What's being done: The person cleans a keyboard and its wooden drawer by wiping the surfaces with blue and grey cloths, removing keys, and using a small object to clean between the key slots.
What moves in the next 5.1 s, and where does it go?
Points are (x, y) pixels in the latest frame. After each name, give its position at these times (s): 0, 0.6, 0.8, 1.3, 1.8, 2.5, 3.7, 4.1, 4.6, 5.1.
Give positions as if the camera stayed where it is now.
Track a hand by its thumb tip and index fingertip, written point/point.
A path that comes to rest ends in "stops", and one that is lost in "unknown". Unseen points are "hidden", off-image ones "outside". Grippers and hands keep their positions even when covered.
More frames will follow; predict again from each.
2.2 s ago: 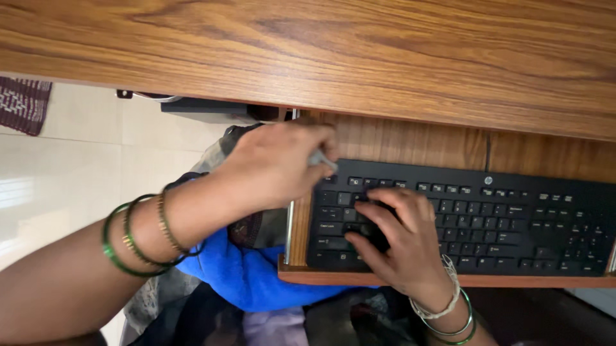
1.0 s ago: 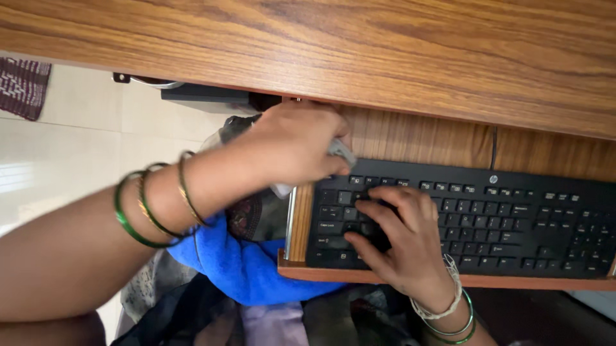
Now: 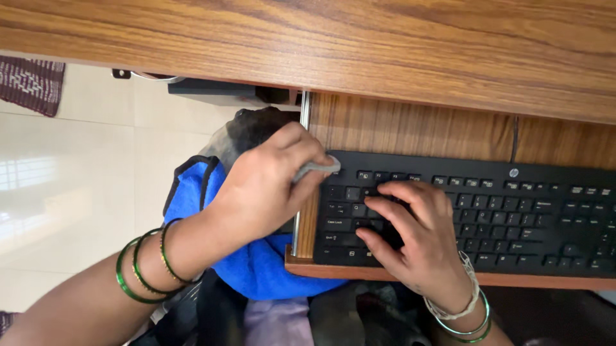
grey cloth: (316, 168) (265, 207) (310, 199) (252, 204) (249, 188) (307, 271) (473, 285) (471, 287) (468, 280) (463, 266)
left hand: (323, 175)/(325, 160) (316, 235)/(317, 228) (319, 199)/(314, 193) (314, 224)/(313, 217) (311, 186)/(309, 181) (347, 313)/(354, 298) (346, 247)/(359, 234) (363, 280)/(376, 254) (366, 272)/(334, 257) (321, 256)/(321, 235)
right hand: (359, 233)/(371, 203) (357, 225)/(370, 199) (357, 221)/(369, 197) (359, 220)/(372, 200) (359, 217)/(375, 201) (356, 322)/(372, 255) (367, 260)/(372, 238) (385, 247)/(385, 241) (369, 261)/(375, 247) (355, 257)/(355, 246)

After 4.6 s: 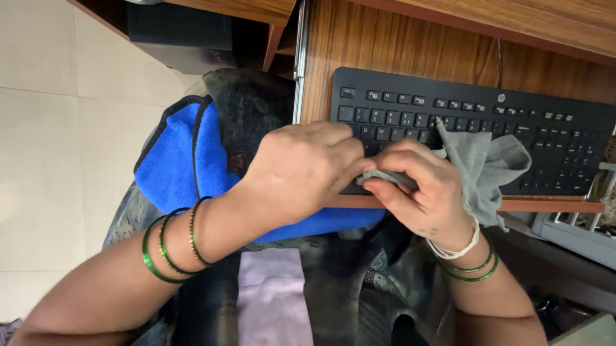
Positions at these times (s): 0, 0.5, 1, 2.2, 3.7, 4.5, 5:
grey cloth: (474, 171) (463, 167) (452, 167) (449, 169) (544, 164) (571, 162) (572, 163)
left hand: (373, 180)/(340, 169) (324, 175)/(324, 151) (317, 176)/(323, 145) (318, 182)/(325, 146) (397, 198)/(425, 142) (408, 200)/(447, 149) (419, 194)/(459, 159)
right hand: (370, 178)/(377, 163) (354, 180)/(354, 168) (343, 177)/(338, 168) (349, 186)/(345, 174) (452, 175)/(453, 169) (483, 171)/(482, 165) (484, 179)/(485, 169)

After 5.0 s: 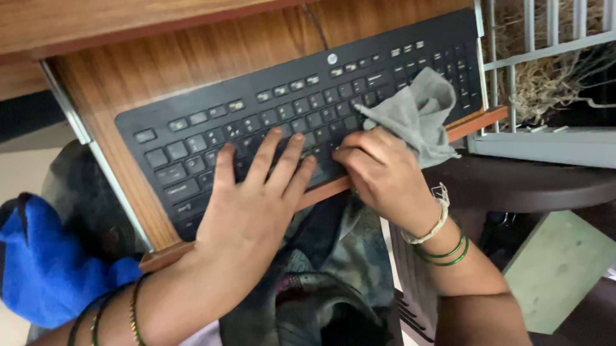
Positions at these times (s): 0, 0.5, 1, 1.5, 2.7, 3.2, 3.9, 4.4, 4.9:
grey cloth: (419, 115) (475, 92) (431, 54) (444, 104) (462, 133) (434, 201) (421, 212) (405, 259) (400, 238)
left hand: (283, 207)/(310, 154) (295, 216)/(311, 157) (399, 179)/(390, 75) (400, 175)/(388, 79) (398, 177)/(383, 81) (424, 203)/(430, 186) (374, 249)/(380, 232) (400, 262)/(403, 242) (403, 218)/(393, 197)
right hand: (349, 162)/(341, 154) (473, 90)/(481, 92) (437, 60)/(441, 50) (471, 94)/(490, 80) (475, 144)/(484, 127) (432, 207)/(428, 182) (452, 210)/(454, 204) (439, 250)/(433, 246) (410, 214)/(424, 184)

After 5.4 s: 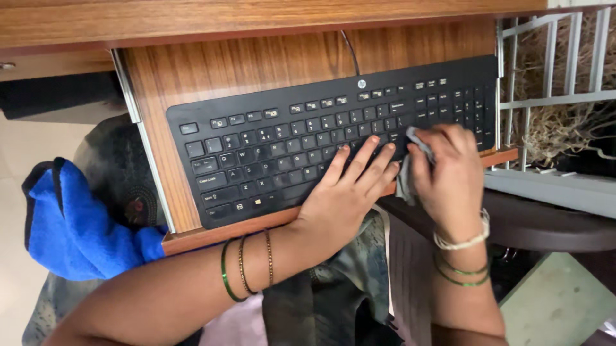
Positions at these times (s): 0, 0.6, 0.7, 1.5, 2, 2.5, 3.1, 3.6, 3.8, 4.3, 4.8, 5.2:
grey cloth: (411, 168) (408, 156) (405, 154) (405, 162) (404, 163) (408, 149) (406, 145) (394, 168) (405, 150) (409, 151) (406, 155) (364, 145)
left hand: (366, 202)/(392, 160) (366, 198)/(390, 158) (366, 197)/(390, 157) (367, 200)/(390, 161) (368, 200)/(389, 159) (367, 200)/(390, 160) (365, 200)/(389, 158) (365, 201)/(388, 156) (364, 201)/(389, 157) (362, 201)/(386, 158) (343, 212)/(349, 144) (332, 196)/(347, 142)
right hand: (414, 147)/(418, 137) (414, 109)/(419, 110) (415, 115)/(418, 114) (403, 109)/(386, 102) (403, 114)/(390, 104) (410, 95)/(414, 90) (410, 90)/(411, 86) (387, 108)/(378, 102) (403, 99)/(394, 92) (407, 99)/(397, 92) (405, 104)/(398, 97) (362, 78)/(362, 74)

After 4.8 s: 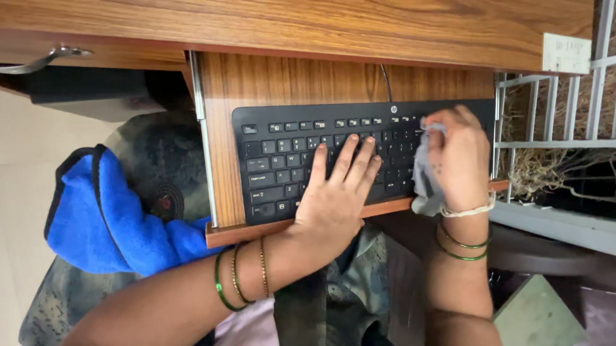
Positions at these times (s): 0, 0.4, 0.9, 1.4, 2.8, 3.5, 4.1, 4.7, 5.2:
grey cloth: (424, 173) (389, 160) (387, 174) (393, 175) (395, 177) (346, 196) (338, 180) (363, 168) (354, 160)
left hand: (363, 221)/(376, 159) (354, 205)/(374, 157) (354, 203)/(372, 155) (356, 210)/(373, 155) (353, 212)/(370, 158) (321, 231)/(332, 171) (317, 228)/(330, 170) (318, 236)/(326, 185) (318, 232)/(324, 190)
right hand: (427, 129)/(421, 122) (394, 103)/(394, 100) (385, 115)/(384, 111) (389, 128)/(387, 119) (392, 126)/(390, 124) (320, 138)/(322, 131) (313, 119)/(314, 112) (264, 151)/(262, 145) (258, 164)/(242, 147)

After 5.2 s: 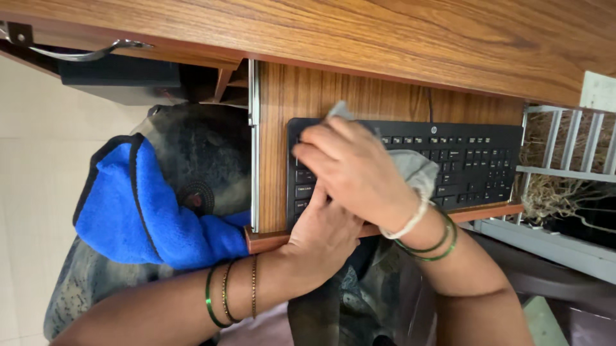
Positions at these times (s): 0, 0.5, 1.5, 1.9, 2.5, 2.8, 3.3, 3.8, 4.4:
grey cloth: (412, 171) (417, 168) (482, 184) (472, 170) (490, 179) (467, 185) (467, 216) (458, 199) (465, 204)
left hand: (351, 236)/(359, 196) (354, 240)/(359, 195) (387, 235)/(391, 162) (399, 237)/(405, 163) (391, 237)/(416, 172) (390, 236)/(415, 172) (387, 242)/(415, 175) (382, 244)/(413, 178) (380, 242)/(413, 177)
right hand: (314, 168)/(302, 150) (318, 165)/(306, 149) (406, 156)/(401, 146) (472, 151)/(471, 142) (503, 141)/(502, 138) (474, 148)/(476, 143) (479, 179)/(481, 177) (480, 154)/(482, 154) (484, 169)/(485, 167)

